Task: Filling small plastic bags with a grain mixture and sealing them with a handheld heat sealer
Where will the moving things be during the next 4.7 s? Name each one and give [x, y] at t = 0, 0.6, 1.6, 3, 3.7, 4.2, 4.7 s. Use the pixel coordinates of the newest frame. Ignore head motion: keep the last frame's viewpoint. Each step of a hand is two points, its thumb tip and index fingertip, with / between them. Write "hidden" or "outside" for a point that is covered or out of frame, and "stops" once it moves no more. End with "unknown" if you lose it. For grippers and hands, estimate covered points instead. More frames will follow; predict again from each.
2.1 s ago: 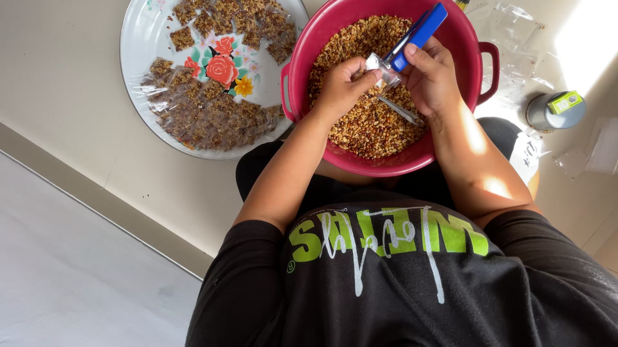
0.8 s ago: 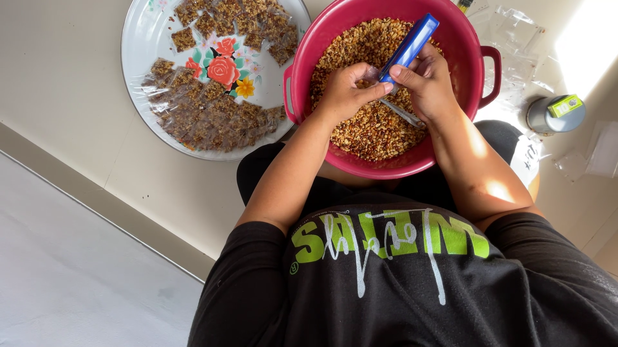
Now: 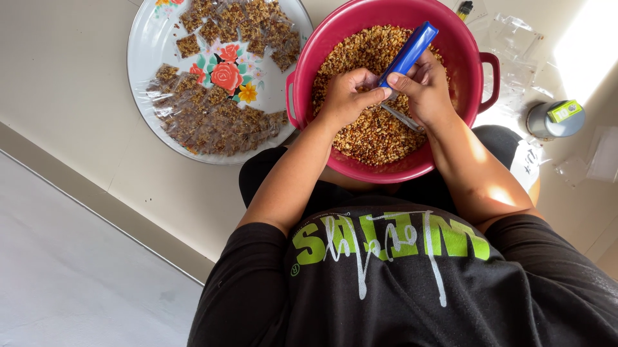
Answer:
blue handheld sealer: [408, 56] [409, 55] [424, 45] [414, 53] [409, 58] stops
right hand: [388, 78]/[400, 62] [386, 78]/[402, 62] [413, 59]/[413, 55] [396, 74]/[409, 59] [391, 81]/[400, 61] stops

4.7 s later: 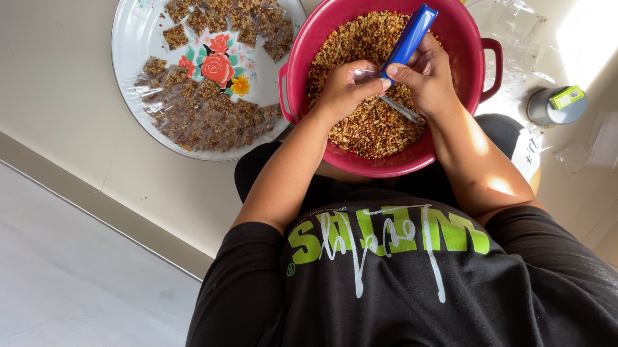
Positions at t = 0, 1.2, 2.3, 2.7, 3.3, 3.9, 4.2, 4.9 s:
blue handheld sealer: [408, 43] [431, 32] [449, 79] stops
small clear bag of grain: [368, 77] [379, 68] [371, 46] [376, 53] [377, 55] [385, 49] [381, 50] [391, 40]
left hand: [387, 84]/[388, 78] [388, 88]/[387, 73] [374, 69]/[371, 40] [375, 69]/[378, 52] [376, 70]/[380, 57] [376, 70]/[372, 69] [376, 70]/[372, 68] [370, 63]/[381, 51]
right hand: [386, 69]/[400, 48] [415, 45]/[420, 46] [372, 73]/[381, 52] [379, 74]/[388, 69] [381, 65]/[393, 68] [388, 59]/[388, 56] [384, 70]/[387, 68] [391, 59]/[402, 57]

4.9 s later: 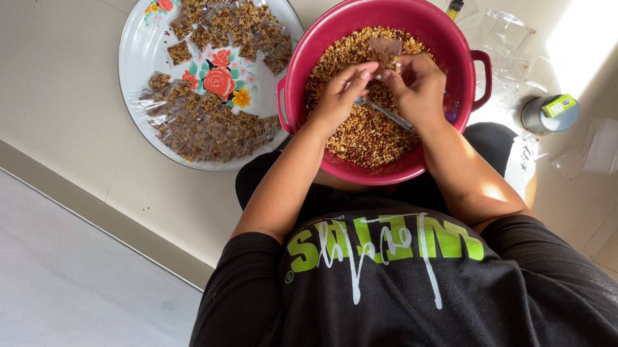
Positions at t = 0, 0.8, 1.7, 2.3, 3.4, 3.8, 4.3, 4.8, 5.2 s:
small clear bag of grain: [385, 55] [374, 67] [380, 75] [380, 68] [376, 73] [370, 80] [374, 80] [375, 89] [375, 74]
left hand: [366, 76]/[376, 65] [370, 81]/[369, 78] [376, 91]/[376, 81] [374, 90]/[371, 85] [374, 89]/[379, 85] [373, 102]/[378, 85] [370, 90]/[369, 86] [368, 85]/[366, 85] [373, 88]/[374, 78]
right hand: [385, 72]/[396, 70] [378, 82]/[385, 81] [384, 73]/[392, 85] [387, 72]/[389, 78] [383, 75]/[386, 80] [378, 79]/[384, 88] [381, 77]/[382, 81] [380, 78]/[382, 73] [381, 80]/[386, 82]

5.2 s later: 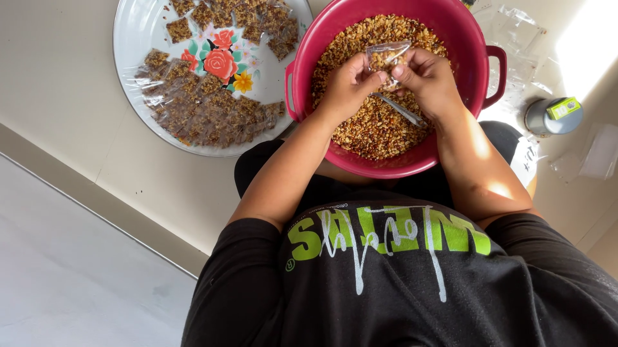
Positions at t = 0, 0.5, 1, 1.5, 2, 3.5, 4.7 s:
small clear bag of grain: [386, 63] [394, 51] [367, 41] [242, 54] hidden hidden hidden
small clear bag of grain: hidden hidden hidden hidden hidden [236, 98] [379, 93]
metal spoon: [398, 108] [398, 108] [398, 108] [372, 90] [369, 88] [370, 92] [398, 108]
left hand: [383, 77]/[385, 67] [384, 68]/[384, 65] [355, 69]/[357, 53] [243, 62]/[236, 58] [252, 18]/[250, 30] [226, 100]/[240, 80] [371, 91]/[373, 91]
right hand: [393, 69]/[397, 72] [397, 68]/[402, 72] [388, 69]/[396, 84] [378, 87]/[378, 82] [374, 87]/[373, 84] [375, 89]/[374, 84] [521, 104]/[517, 101]

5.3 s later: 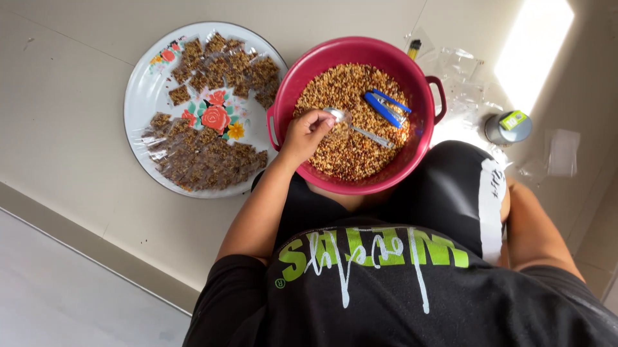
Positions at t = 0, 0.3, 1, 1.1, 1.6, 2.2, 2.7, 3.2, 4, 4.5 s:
small clear bag of grain: [334, 120] [337, 117] [340, 127] [343, 127] [349, 120] [348, 115] [346, 128] [347, 129] [350, 132] [347, 124]
left hand: [332, 124]/[334, 120] [327, 119]/[328, 111] [336, 114]/[339, 113] [338, 119]/[339, 116] [345, 122]/[345, 123] [338, 117]/[336, 115] [342, 121]/[345, 115] [338, 121]/[339, 112] [335, 119]/[338, 117] [340, 122]/[339, 122]
right hand: [499, 159]/[490, 141] [466, 118]/[481, 102] [345, 119]/[347, 114] [349, 116]/[351, 113] [352, 111]/[354, 114] [344, 129]/[348, 123] [348, 118]/[349, 115] [353, 116]/[352, 111] [357, 115]/[354, 113] [354, 120]/[355, 110]

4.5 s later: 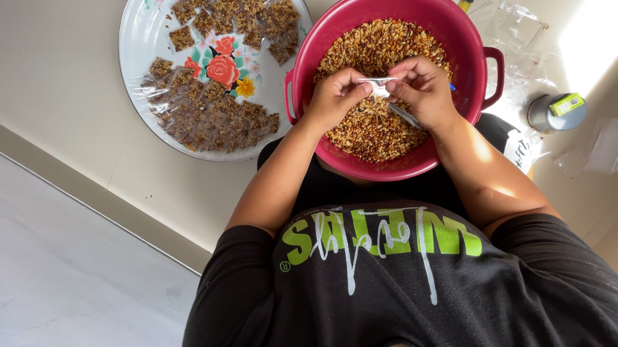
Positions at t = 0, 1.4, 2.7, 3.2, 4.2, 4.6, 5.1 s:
blue handheld sealer: [450, 85] [413, 48] [394, 63] stops
small clear bag of grain: [378, 93] [375, 101] [370, 115] stops
left hand: [370, 89]/[369, 88] [370, 92]/[367, 85] [378, 92]/[383, 92] [377, 94]/[371, 100] [376, 93]/[368, 103] [376, 93]/[374, 101] [377, 94]/[375, 100]
right hand: [387, 87]/[390, 74] [409, 48]/[405, 52] [381, 73]/[389, 72] [377, 76]/[386, 73] stops

